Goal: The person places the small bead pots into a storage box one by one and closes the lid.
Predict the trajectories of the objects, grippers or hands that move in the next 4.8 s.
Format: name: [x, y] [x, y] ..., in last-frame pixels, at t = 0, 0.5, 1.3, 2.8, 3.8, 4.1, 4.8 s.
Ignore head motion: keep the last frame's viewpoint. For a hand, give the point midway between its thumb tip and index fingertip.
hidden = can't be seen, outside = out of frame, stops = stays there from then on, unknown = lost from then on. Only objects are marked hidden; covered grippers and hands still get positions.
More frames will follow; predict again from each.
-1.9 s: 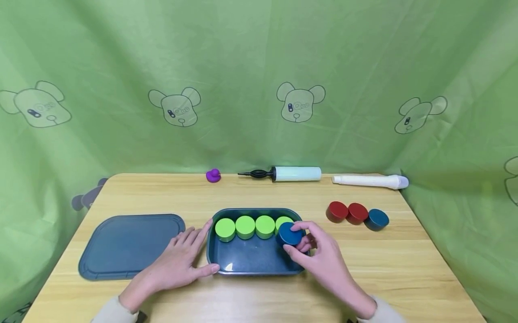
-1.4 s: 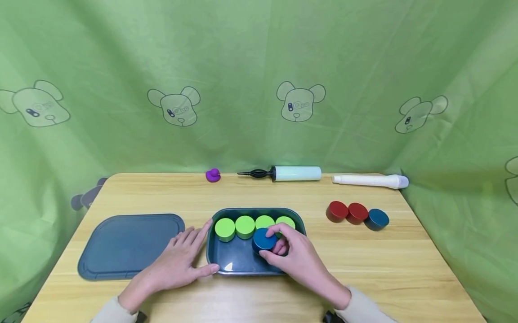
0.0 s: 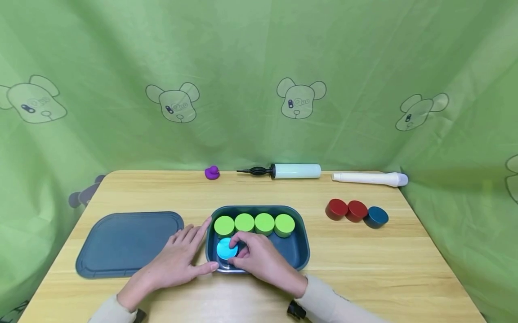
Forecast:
right hand: [243, 254] [242, 252] [250, 247] [341, 225] [388, 216] stops

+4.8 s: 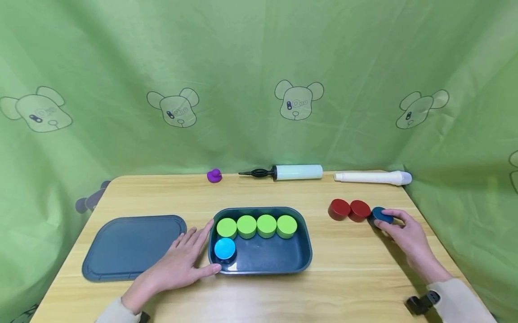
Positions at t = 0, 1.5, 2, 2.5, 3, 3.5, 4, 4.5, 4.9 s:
blue bead pot: [380, 217] [358, 219] [333, 220] [304, 222] [281, 232] [262, 239] [252, 248] [246, 247] [246, 247]
right hand: [390, 216] [370, 218] [344, 219] [315, 222] [292, 233] [273, 241] [263, 249] stops

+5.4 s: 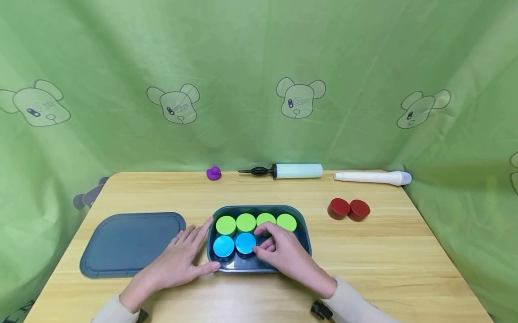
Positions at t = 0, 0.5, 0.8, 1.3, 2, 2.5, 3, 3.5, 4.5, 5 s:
right hand: [265, 240] [285, 231] [302, 224] [324, 220] [362, 215] [369, 211] [367, 208] [369, 209] [373, 210] [361, 211]

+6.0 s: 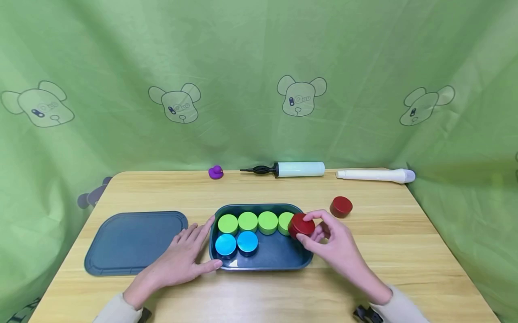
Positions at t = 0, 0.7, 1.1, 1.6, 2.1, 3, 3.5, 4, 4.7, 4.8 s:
red bead pot: [301, 226] [277, 239] [272, 241] stops
right hand: [312, 228] [287, 241] [283, 243] [283, 246] [283, 242] [294, 237] [317, 222] [342, 207] [351, 208] [351, 207]

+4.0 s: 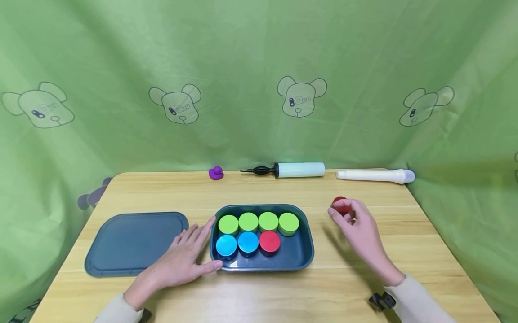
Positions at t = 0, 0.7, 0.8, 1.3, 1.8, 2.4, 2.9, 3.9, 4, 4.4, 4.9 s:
red bead pot: [341, 205] [341, 207] [341, 207] [339, 208] [335, 212] [319, 224] [301, 235] [292, 243] stops
right hand: [342, 207] [351, 208] [352, 208] [350, 206] [349, 210] [332, 224] [313, 236] [303, 246] [304, 246] [307, 244] [309, 236]

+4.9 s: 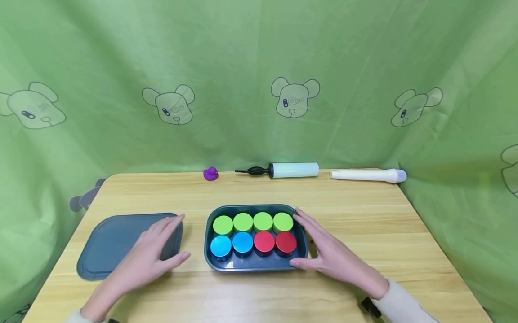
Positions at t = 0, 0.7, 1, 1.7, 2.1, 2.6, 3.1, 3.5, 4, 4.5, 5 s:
dark blue box lid: [129, 245] [129, 245] [129, 245] [129, 246] [132, 245] [140, 238] [138, 232] [145, 226] [183, 218] [223, 216] [245, 217]
left hand: [202, 232] [148, 227] [128, 234] [109, 236] [109, 236] [113, 228] [108, 226] [114, 220] [152, 208] [190, 201] [210, 205]
right hand: [303, 235] [306, 234] [306, 234] [306, 233] [306, 232] [305, 232] [306, 232] [307, 230] [310, 214] [297, 205] [305, 207]

